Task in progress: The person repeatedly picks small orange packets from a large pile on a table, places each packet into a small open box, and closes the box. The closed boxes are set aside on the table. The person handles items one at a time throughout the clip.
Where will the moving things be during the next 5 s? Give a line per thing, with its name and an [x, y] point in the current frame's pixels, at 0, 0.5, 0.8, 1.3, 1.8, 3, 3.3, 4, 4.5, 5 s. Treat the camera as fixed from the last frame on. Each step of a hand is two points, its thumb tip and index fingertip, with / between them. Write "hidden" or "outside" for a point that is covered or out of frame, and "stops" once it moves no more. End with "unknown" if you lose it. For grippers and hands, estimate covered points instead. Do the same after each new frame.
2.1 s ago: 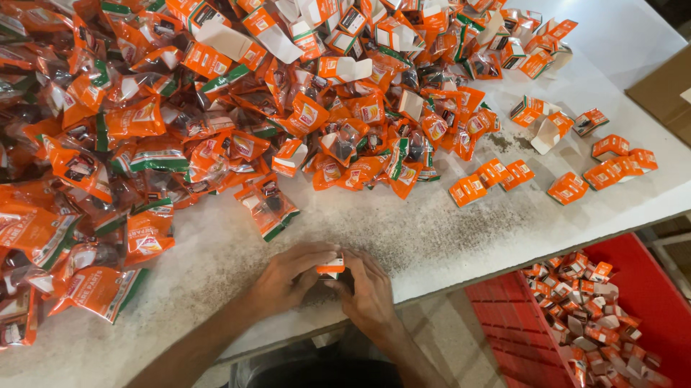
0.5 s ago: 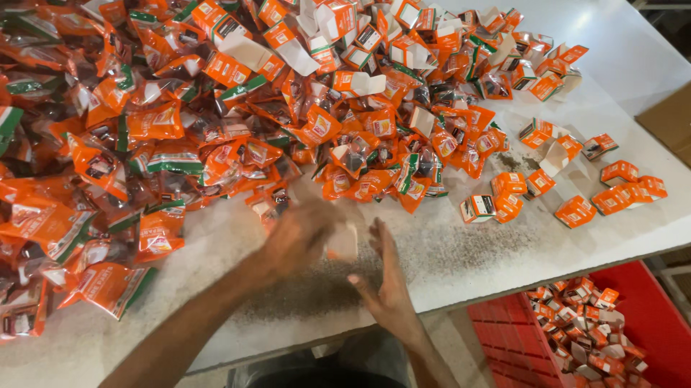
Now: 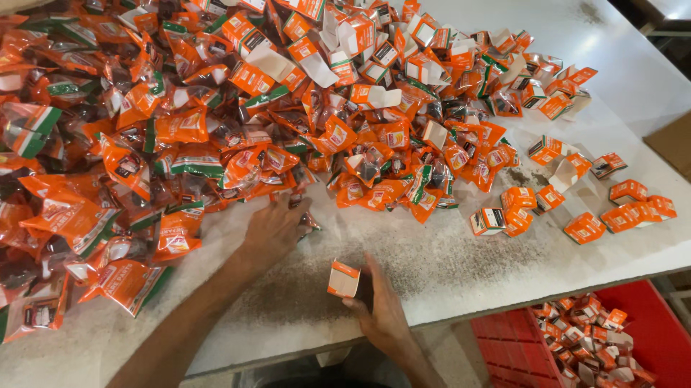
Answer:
small orange box: [344, 279] [347, 280] [348, 278] [350, 276] [346, 278] [347, 280] [348, 280] [470, 216] stops
orange and green packet: [299, 219] [320, 259] [350, 308] [352, 285] [342, 272] hidden hidden hidden hidden hidden
small orange box: [252, 79] [252, 79] [252, 79] [252, 79] [252, 79] [252, 79] [252, 79] [257, 75] [345, 233] [358, 268]
left hand: [310, 230]/[306, 201] [312, 290]/[318, 270] [330, 337]/[333, 331] [345, 298]/[347, 274] [342, 280]/[342, 270] [338, 296]/[349, 276] [337, 306]/[343, 287] [279, 88]/[233, 48] [322, 231]/[326, 215] [354, 201]/[347, 170]
right hand: [345, 300]/[367, 259] [347, 300]/[358, 277] [352, 302]/[358, 278] [351, 300]/[357, 271] [344, 300]/[364, 273] [349, 297]/[365, 278] [347, 294]/[366, 272] [391, 263]/[423, 237] [352, 292]/[373, 249] [351, 290]/[371, 257]

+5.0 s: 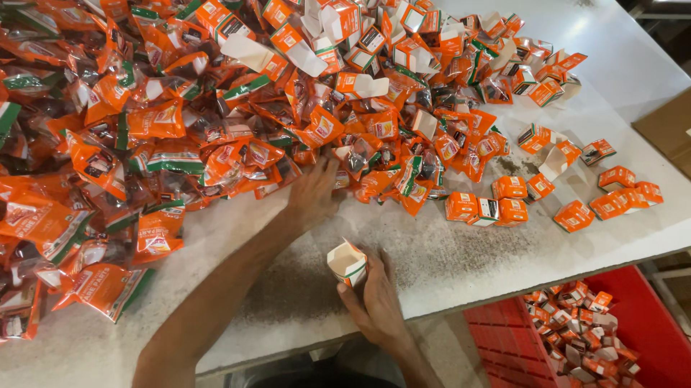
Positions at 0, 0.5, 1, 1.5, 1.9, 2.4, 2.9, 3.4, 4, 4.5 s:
small orange box: [348, 263] [351, 270] [356, 272] [348, 267] [343, 266] [343, 262] [343, 266] [347, 272] [350, 269] [374, 256]
orange and green packet: [338, 179] [306, 234] [351, 274] [346, 267] [344, 267] hidden hidden hidden hidden hidden
left hand: [343, 194]/[335, 161] [308, 260]/[312, 237] [344, 282]/[352, 262] [345, 266]/[347, 257] [343, 258]/[344, 256] [346, 257]/[344, 256] [337, 252]/[343, 261] [339, 280]/[353, 264] [339, 282]/[343, 273] [334, 288]/[343, 267]
right hand: [341, 285]/[361, 252] [346, 287]/[358, 256] [357, 289]/[355, 255] [345, 286]/[366, 255] [353, 285]/[364, 253] [354, 286]/[358, 259] [348, 287]/[350, 261] [349, 288]/[361, 270] [350, 287]/[368, 269] [369, 274]/[378, 239]

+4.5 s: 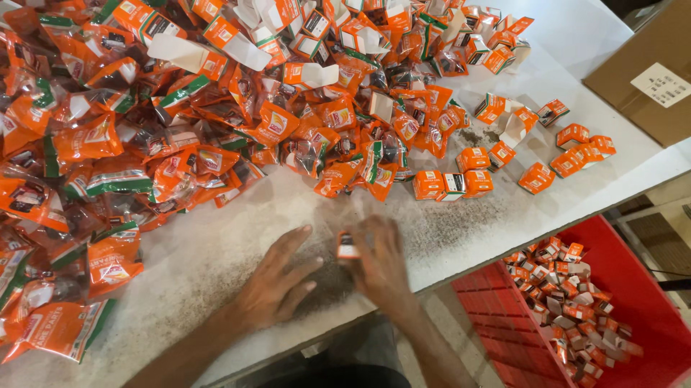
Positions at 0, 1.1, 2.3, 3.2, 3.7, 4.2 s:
small orange box: [349, 246] [453, 169] stops
small orange box: [380, 107] [387, 235] [327, 253] [321, 257] [320, 259] [321, 264]
orange and green packet: [308, 153] [308, 153] [323, 264] [312, 253] hidden hidden
left hand: [312, 284]/[318, 262] [381, 224]/[365, 208] [321, 282]/[321, 261] [316, 253]/[324, 245] [310, 248]/[316, 252] [316, 284]/[326, 260]
right hand: [347, 264]/[350, 228] [374, 251]/[395, 216] [322, 277]/[327, 253] [318, 282]/[324, 251] [317, 282]/[324, 254] [322, 278]/[334, 254]

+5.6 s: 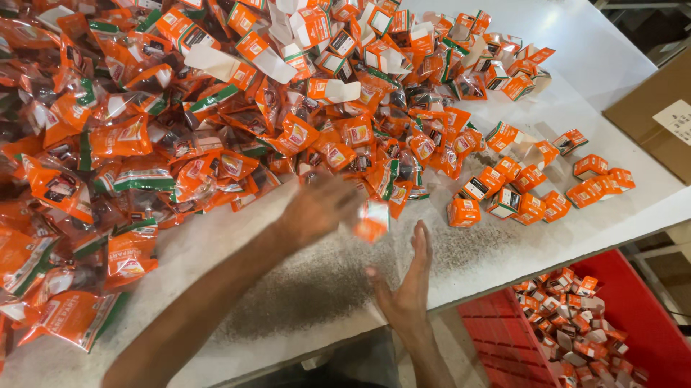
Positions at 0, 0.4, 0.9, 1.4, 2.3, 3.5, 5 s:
small orange box: [371, 220] [337, 269] [332, 279] [342, 265] [335, 276] [333, 276] [443, 216]
orange and green packet: hidden [318, 172] [304, 258] [337, 284] [336, 277] hidden hidden
small orange box: [232, 70] [232, 70] [232, 70] [232, 70] [232, 70] [232, 70] [282, 121]
left hand: [344, 214]/[360, 198] [302, 198]/[331, 171] [305, 276]/[305, 262] [330, 293]/[340, 265] [327, 277]/[324, 275] [320, 279]/[334, 262] [253, 121]/[261, 110]
right hand: [369, 268]/[413, 231] [332, 287]/[346, 253] [327, 300]/[341, 269] [337, 293]/[345, 265] [329, 297]/[345, 262] [331, 290]/[338, 274] [347, 271]/[382, 237]

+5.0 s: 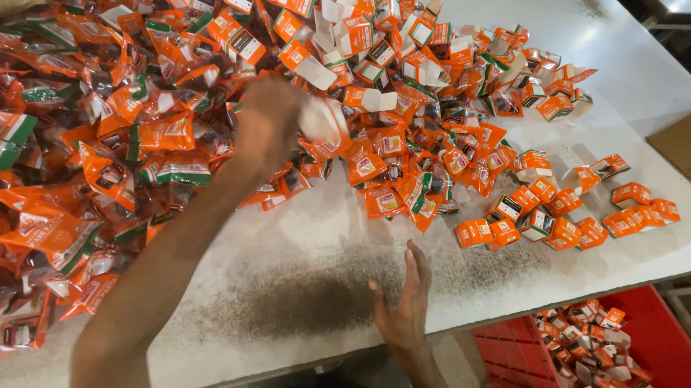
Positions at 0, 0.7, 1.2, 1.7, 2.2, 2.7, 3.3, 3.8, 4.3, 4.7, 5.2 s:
small orange box: [473, 233] [473, 233] [473, 233] [473, 233] [473, 233] [473, 233] [473, 233] [473, 233] [473, 233] [509, 211] [514, 209]
small orange box: [322, 127] [345, 282] [350, 283] [355, 277] [356, 282] [349, 277] [351, 281] [353, 283] [370, 276] [486, 218] [489, 214]
orange and green packet: hidden [306, 194] [321, 246] [347, 289] [353, 286] hidden hidden hidden hidden hidden hidden
left hand: [292, 125]/[301, 115] [303, 216]/[305, 202] [318, 255]/[307, 246] [338, 301]/[350, 277] [351, 280]/[351, 261] [349, 275]/[349, 267] [344, 277]/[354, 264] [341, 296]/[348, 284] [337, 313]/[346, 283] [350, 268]/[355, 249] [358, 113]/[365, 71]
right hand: [372, 281]/[411, 251] [337, 299]/[351, 265] [338, 306]/[355, 278] [346, 303]/[359, 275] [342, 302]/[357, 274] [344, 299]/[356, 274] [344, 298]/[357, 280] [343, 297]/[367, 284] [359, 292]/[374, 257] [470, 228]/[501, 199] [416, 264]/[446, 239]

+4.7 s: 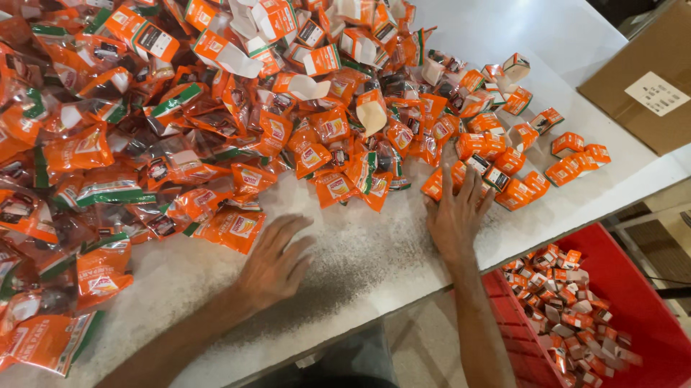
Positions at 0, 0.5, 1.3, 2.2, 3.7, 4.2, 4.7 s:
small orange box: [297, 86] [300, 86] [278, 275] [305, 273] [302, 270] [303, 275] [305, 278]
orange and green packet: [230, 227] [230, 227] [240, 228] [281, 299] [295, 270] hidden hidden
left hand: [310, 258]/[311, 238] [296, 99]/[293, 53] [226, 251]/[248, 211] [282, 314]/[271, 308] [298, 284]/[304, 267] [305, 270]/[308, 267] [297, 295]/[305, 276]
right hand: [423, 197]/[448, 165] [374, 242]/[398, 212] [294, 291]/[320, 237] [316, 287]/[310, 256] [308, 295]/[304, 269] [308, 295]/[302, 273] [313, 294]/[327, 272]

